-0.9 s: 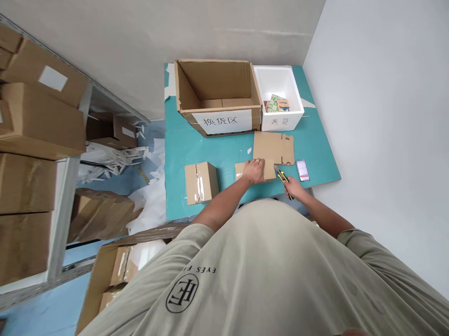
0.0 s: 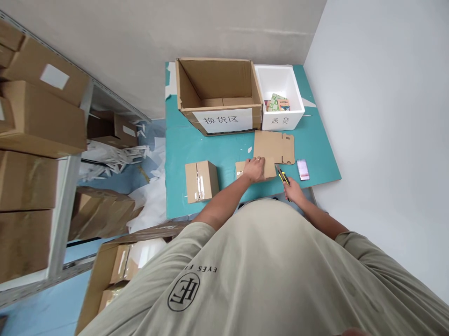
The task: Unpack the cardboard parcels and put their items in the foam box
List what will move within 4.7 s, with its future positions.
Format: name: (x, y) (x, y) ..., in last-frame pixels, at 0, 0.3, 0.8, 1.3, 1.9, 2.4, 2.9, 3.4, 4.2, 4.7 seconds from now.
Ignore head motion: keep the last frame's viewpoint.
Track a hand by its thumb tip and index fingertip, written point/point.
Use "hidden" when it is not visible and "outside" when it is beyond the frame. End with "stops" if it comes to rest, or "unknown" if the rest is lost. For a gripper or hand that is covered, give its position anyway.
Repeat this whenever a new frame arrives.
small cardboard parcel: (255, 169) (255, 169) (255, 170) (256, 170) (251, 174) (242, 178) (242, 175) (243, 170) stops
yellow and black utility knife: (284, 179) (282, 176) (283, 181) (288, 185) (287, 182) (284, 184) (282, 183) (276, 174) stops
left hand: (266, 178)/(264, 162) (264, 178)/(265, 162) (264, 178)/(265, 163) (261, 182)/(266, 159) (260, 182)/(249, 159) (243, 174)/(228, 157) (243, 187)/(254, 171) (251, 178)/(249, 160) stops
right hand: (282, 182)/(282, 184) (279, 178)/(280, 180) (278, 183)/(282, 184) (286, 186)/(288, 188) (284, 183)/(287, 185) (280, 187)/(284, 189) (280, 186)/(283, 188) (273, 174)/(272, 169) (271, 172)/(269, 169) (272, 179)/(270, 175)

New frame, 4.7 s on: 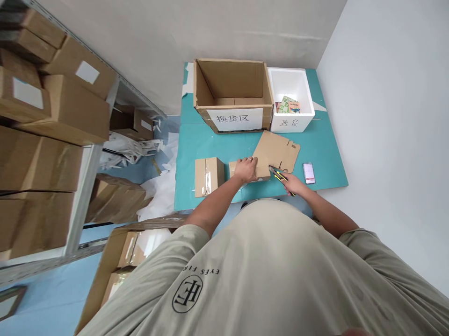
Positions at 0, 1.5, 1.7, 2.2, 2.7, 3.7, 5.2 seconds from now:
yellow and black utility knife: (280, 176) (227, 171) (225, 172) (226, 171) (235, 169) (277, 163) (289, 182)
left hand: (257, 179)/(256, 161) (231, 185)/(213, 164) (233, 186)/(219, 161) (239, 182)/(235, 151) (238, 181)/(235, 152) (238, 181)/(239, 157) (244, 179)/(245, 169)
right hand: (277, 180)/(275, 177) (251, 167)/(244, 165) (250, 168)/(244, 165) (251, 167)/(244, 165) (259, 166)/(251, 163) (295, 162)/(285, 158) (289, 184)/(290, 180)

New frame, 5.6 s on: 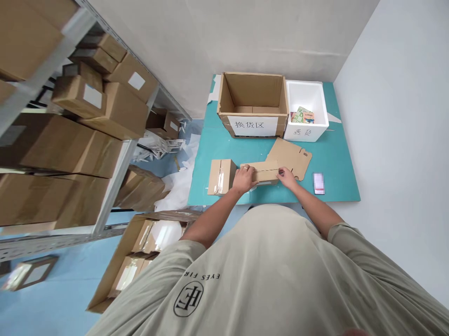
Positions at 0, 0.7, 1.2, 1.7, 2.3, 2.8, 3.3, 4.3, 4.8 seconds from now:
small cardboard parcel: (262, 173) (260, 173) (260, 173) (261, 173) (260, 176) (262, 172) (268, 159) (276, 156) (272, 164)
white wrapping sheet: hidden hidden hidden (262, 176) (262, 176) (262, 176) (282, 173) (317, 166) (295, 190)
left hand: (257, 181)/(255, 172) (250, 180)/(245, 181) (254, 183)/(254, 181) (252, 183)/(252, 184) (247, 185)/(249, 189) (249, 182)/(251, 186) (252, 173)/(250, 173) (266, 170)/(259, 158) (255, 191)/(253, 178)
right hand: (276, 174)/(276, 170) (276, 178)/(275, 175) (273, 181)/(270, 182) (277, 186)/(277, 182) (280, 185)/(276, 180) (282, 180)/(279, 177) (288, 167)/(309, 149) (309, 170)/(308, 174) (297, 190)/(300, 196)

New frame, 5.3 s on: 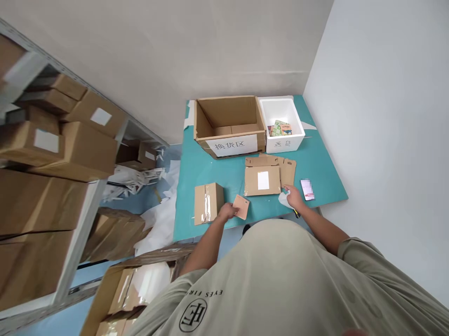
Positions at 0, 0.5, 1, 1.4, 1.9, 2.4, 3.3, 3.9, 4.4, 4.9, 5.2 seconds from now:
small pink book: (241, 207) (244, 172) (258, 167) (258, 163) (257, 161) (257, 161) (258, 160) (247, 167) (255, 170) stops
white wrapping sheet: (285, 198) (271, 194) (273, 190) (270, 191) (270, 191) (270, 192) (269, 193) (264, 186) (269, 197) stops
left hand: (242, 209)/(237, 209) (244, 178)/(241, 175) (254, 174)/(253, 173) (252, 172)/(251, 171) (252, 173)/(251, 172) (251, 173)/(251, 172) (256, 178)/(252, 171) (260, 177)/(248, 158) (254, 174)/(248, 169) (239, 172)/(243, 164) (238, 172)/(242, 163)
right hand: (287, 196)/(281, 190) (262, 168)/(258, 182) (264, 166)/(264, 161) (266, 171)/(268, 172) (267, 169)/(268, 170) (267, 170)/(269, 171) (267, 169)/(268, 171) (251, 189)/(251, 187) (263, 177)/(255, 171) (276, 169)/(267, 170) (275, 170)/(267, 171)

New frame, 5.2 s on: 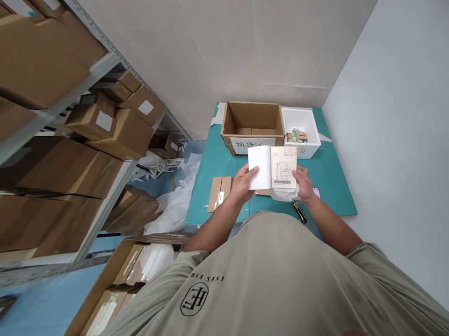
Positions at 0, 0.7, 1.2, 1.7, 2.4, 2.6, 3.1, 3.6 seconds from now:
small pink book: (272, 168) (272, 168) (272, 166) (271, 163) (272, 165) (270, 164) (275, 173) (298, 138)
white wrapping sheet: (284, 194) (284, 192) (284, 191) (294, 173) (285, 190) (286, 187) (282, 198) (315, 161)
left hand: (259, 166)/(261, 160) (262, 164)/(262, 157) (263, 165)/(261, 156) (274, 168)/(274, 164) (266, 163)/(269, 156) (263, 161)/(266, 155) (272, 175)/(267, 171) (265, 186)/(261, 180)
right hand: (291, 170)/(282, 171) (289, 170)/(280, 170) (287, 170)/(278, 171) (271, 182)/(268, 174) (279, 175)/(282, 179) (288, 169)/(287, 168) (274, 176)/(274, 174) (307, 142)/(311, 141)

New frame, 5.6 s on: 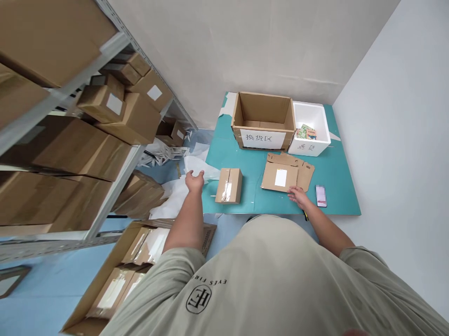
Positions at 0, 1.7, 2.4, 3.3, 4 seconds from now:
small taped cardboard parcel: (229, 186) (252, 193) (264, 194) (261, 194) (265, 194)
yellow and black utility knife: (305, 215) (304, 211) (279, 188) (255, 191) (275, 193)
left hand: (203, 169)/(194, 168) (242, 206)/(241, 183) (247, 208)/(236, 185) (252, 205)/(253, 178) (252, 203)/(256, 177)
right hand: (288, 189)/(289, 188) (305, 220)/(302, 219) (279, 193)/(279, 193) (262, 195)/(262, 192) (283, 196)/(283, 194)

